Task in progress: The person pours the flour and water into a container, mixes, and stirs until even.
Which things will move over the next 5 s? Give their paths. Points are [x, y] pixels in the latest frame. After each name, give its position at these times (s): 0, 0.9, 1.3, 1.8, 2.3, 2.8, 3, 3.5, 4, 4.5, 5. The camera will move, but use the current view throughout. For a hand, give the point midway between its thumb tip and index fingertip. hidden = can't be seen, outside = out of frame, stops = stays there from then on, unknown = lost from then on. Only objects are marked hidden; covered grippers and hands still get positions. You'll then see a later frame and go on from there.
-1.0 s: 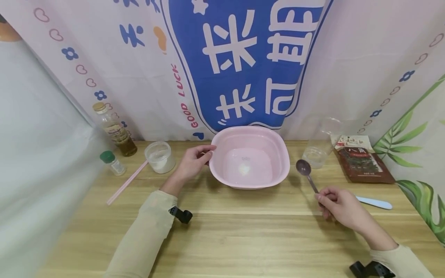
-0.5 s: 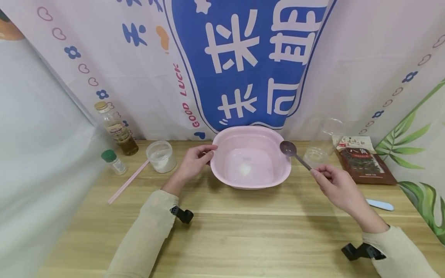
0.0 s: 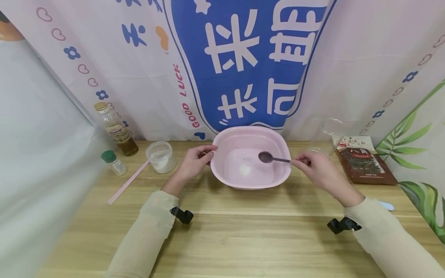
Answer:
dark brown spoon: [276, 159] [258, 167] [264, 158] [252, 165] [266, 161] [257, 162] [265, 159] [252, 166] [266, 165] [256, 159] [260, 167]
right hand: [287, 163] [260, 164] [265, 155] [256, 161] [269, 156] [262, 156] [269, 154] [258, 159] [269, 158] [260, 155] [263, 160]

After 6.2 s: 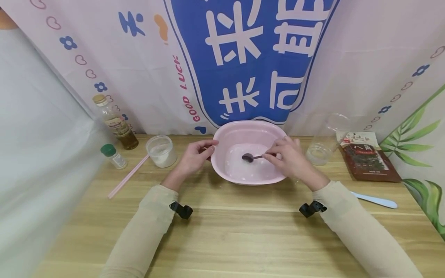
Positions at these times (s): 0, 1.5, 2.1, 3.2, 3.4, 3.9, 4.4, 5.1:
dark brown spoon: [257, 158] [253, 161] [264, 156] [250, 168] [256, 160] [263, 161] [252, 160] [254, 169]
right hand: [258, 157] [256, 162] [265, 156] [255, 166] [259, 160] [266, 161] [256, 160] [260, 164]

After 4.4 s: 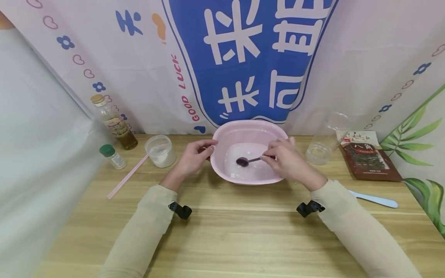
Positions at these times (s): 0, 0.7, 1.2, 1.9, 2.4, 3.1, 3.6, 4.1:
dark brown spoon: [252, 160] [253, 169] [269, 154] [251, 165] [264, 155] [259, 159] stops
right hand: [256, 160] [259, 164] [271, 154] [255, 163] [265, 157] [264, 159] [263, 165] [265, 162]

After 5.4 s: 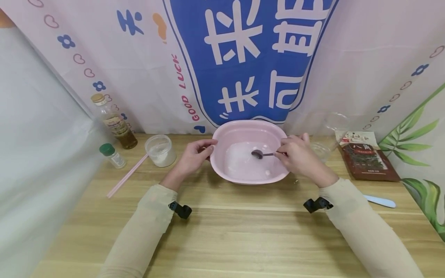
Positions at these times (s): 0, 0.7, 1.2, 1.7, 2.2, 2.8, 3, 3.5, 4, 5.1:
dark brown spoon: [266, 154] [258, 161] [262, 161] [254, 151] [262, 154] [260, 154] [257, 161] [257, 160] [256, 156] [267, 149]
right hand: [268, 157] [262, 163] [266, 158] [255, 150] [270, 149] [266, 150] [263, 154] [264, 154] [260, 152] [267, 147]

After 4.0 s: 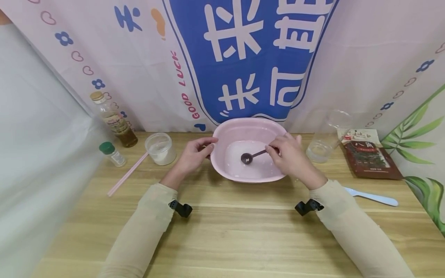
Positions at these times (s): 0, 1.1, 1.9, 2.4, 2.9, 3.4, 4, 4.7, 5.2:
dark brown spoon: [257, 154] [268, 147] [241, 159] [264, 149] [248, 157] [263, 148] [259, 153] [258, 151] [251, 160]
right hand: [261, 151] [268, 146] [245, 156] [266, 147] [253, 153] [266, 147] [264, 150] [262, 149] [257, 155]

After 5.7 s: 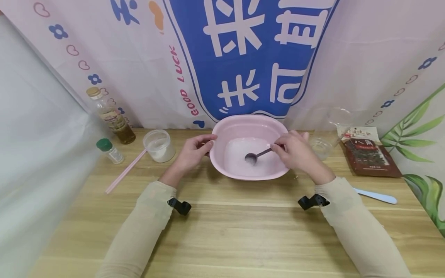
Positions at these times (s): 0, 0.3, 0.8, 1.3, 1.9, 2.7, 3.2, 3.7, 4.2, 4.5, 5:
dark brown spoon: [261, 154] [256, 151] [261, 150] [270, 146] [253, 156] [266, 140] [275, 142] [277, 144] [267, 144] [275, 142] [275, 144]
right hand: [266, 148] [262, 147] [267, 146] [276, 144] [260, 153] [271, 139] [279, 141] [278, 145] [270, 143] [276, 141] [277, 143]

